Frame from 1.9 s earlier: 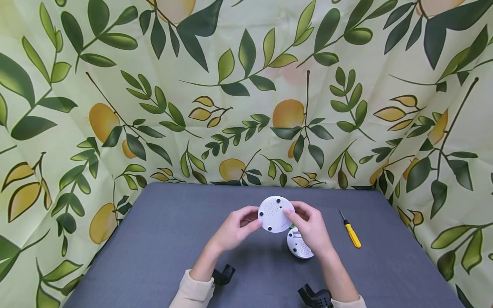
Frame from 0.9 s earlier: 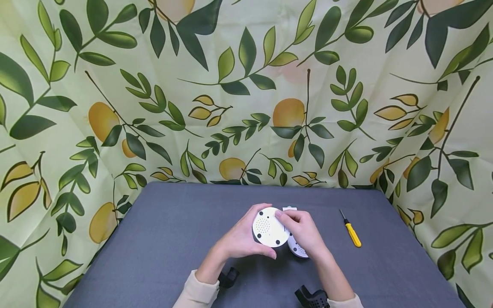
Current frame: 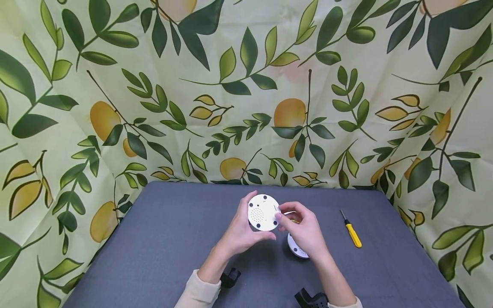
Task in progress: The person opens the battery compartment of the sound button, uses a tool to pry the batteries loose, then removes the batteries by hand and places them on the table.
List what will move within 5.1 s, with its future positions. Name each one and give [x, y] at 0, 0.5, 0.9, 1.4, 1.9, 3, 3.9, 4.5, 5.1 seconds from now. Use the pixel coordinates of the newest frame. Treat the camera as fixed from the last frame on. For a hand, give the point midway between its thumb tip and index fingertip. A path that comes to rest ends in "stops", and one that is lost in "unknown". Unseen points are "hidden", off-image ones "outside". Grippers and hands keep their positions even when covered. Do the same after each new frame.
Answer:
round white sound button with red batteries: [263, 213] [266, 214] [268, 216] [269, 216] [267, 215] [254, 213] [240, 207] [237, 205] [236, 204]
small white battery cover: [270, 209] [273, 211] [275, 212] [277, 212] [275, 211] [267, 208] [267, 195] [258, 195] [256, 206]
left hand: [268, 215] [270, 217] [273, 219] [274, 219] [271, 218] [259, 216] [244, 208] [242, 206] [240, 205]
right hand: [280, 215] [278, 213] [278, 214] [279, 215] [278, 214] [274, 209] [274, 194] [264, 193] [257, 206]

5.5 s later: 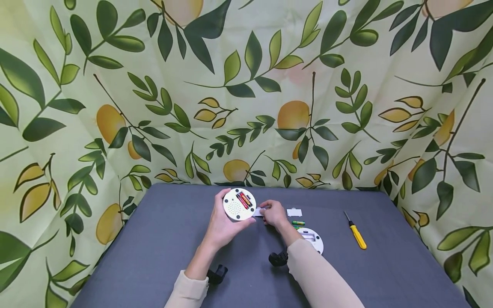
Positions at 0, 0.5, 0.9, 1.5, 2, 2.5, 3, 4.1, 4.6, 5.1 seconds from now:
right hand: [262, 211] [266, 210] [267, 202] [274, 202] [292, 210] [318, 217] [339, 225] [355, 235] [361, 236] [368, 236]

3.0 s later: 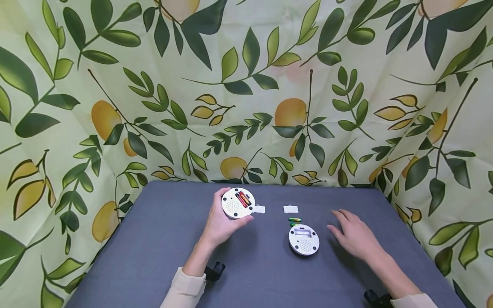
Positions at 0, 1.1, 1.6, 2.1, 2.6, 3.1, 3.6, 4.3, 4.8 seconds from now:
yellow-handled screwdriver: hidden [349, 226] [351, 226] [353, 226] [355, 223] [357, 222] [355, 222] [346, 218] [339, 212]
right hand: [334, 221] [351, 231] [356, 232] [363, 232] [365, 227] [360, 223] [359, 223] [347, 216] [339, 211]

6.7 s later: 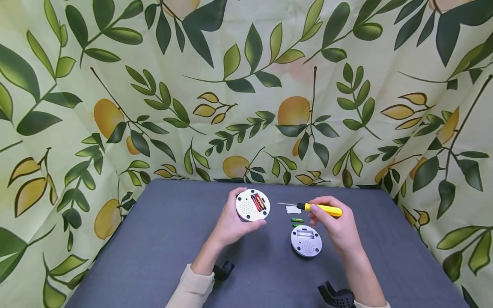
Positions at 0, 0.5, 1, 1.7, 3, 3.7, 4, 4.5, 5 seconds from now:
round white sound button with red batteries: [253, 206] [254, 207] [257, 211] [260, 214] [256, 212] [260, 214] [260, 214] [263, 216] [266, 219]
yellow-handled screwdriver: [313, 208] [311, 210] [306, 214] [305, 217] [302, 220] [310, 212] [309, 211] [304, 204] [303, 206]
left hand: [257, 207] [258, 209] [262, 213] [265, 216] [260, 212] [264, 215] [265, 215] [268, 218] [271, 221]
right hand: [314, 208] [312, 211] [308, 213] [305, 218] [302, 223] [313, 213] [312, 210] [306, 205] [304, 205]

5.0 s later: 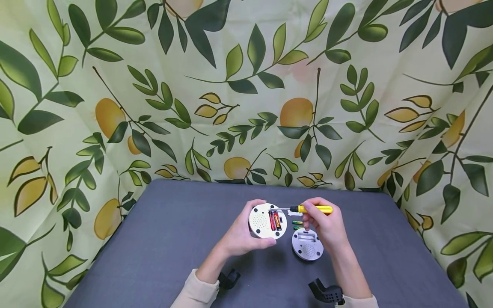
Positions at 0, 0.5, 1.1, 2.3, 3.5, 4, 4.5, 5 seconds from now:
yellow-handled screwdriver: [305, 209] [307, 213] [308, 213] [309, 211] [312, 205] [327, 207] [334, 212] [346, 217]
right hand: [306, 208] [308, 210] [313, 210] [314, 207] [316, 202] [330, 204] [336, 211] [349, 216]

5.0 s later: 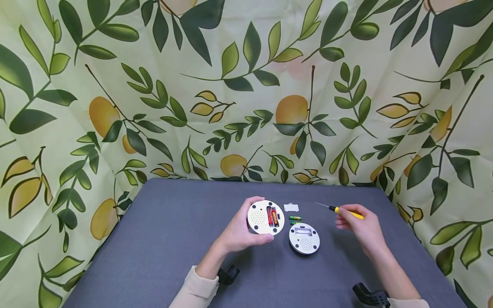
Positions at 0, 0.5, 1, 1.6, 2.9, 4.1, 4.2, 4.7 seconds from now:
yellow-handled screwdriver: [341, 211] [355, 214] [367, 218] [366, 223] hidden [368, 229] stops
right hand: [343, 210] [358, 213] [371, 220] [374, 226] [360, 215] [316, 216] [313, 217] [299, 223]

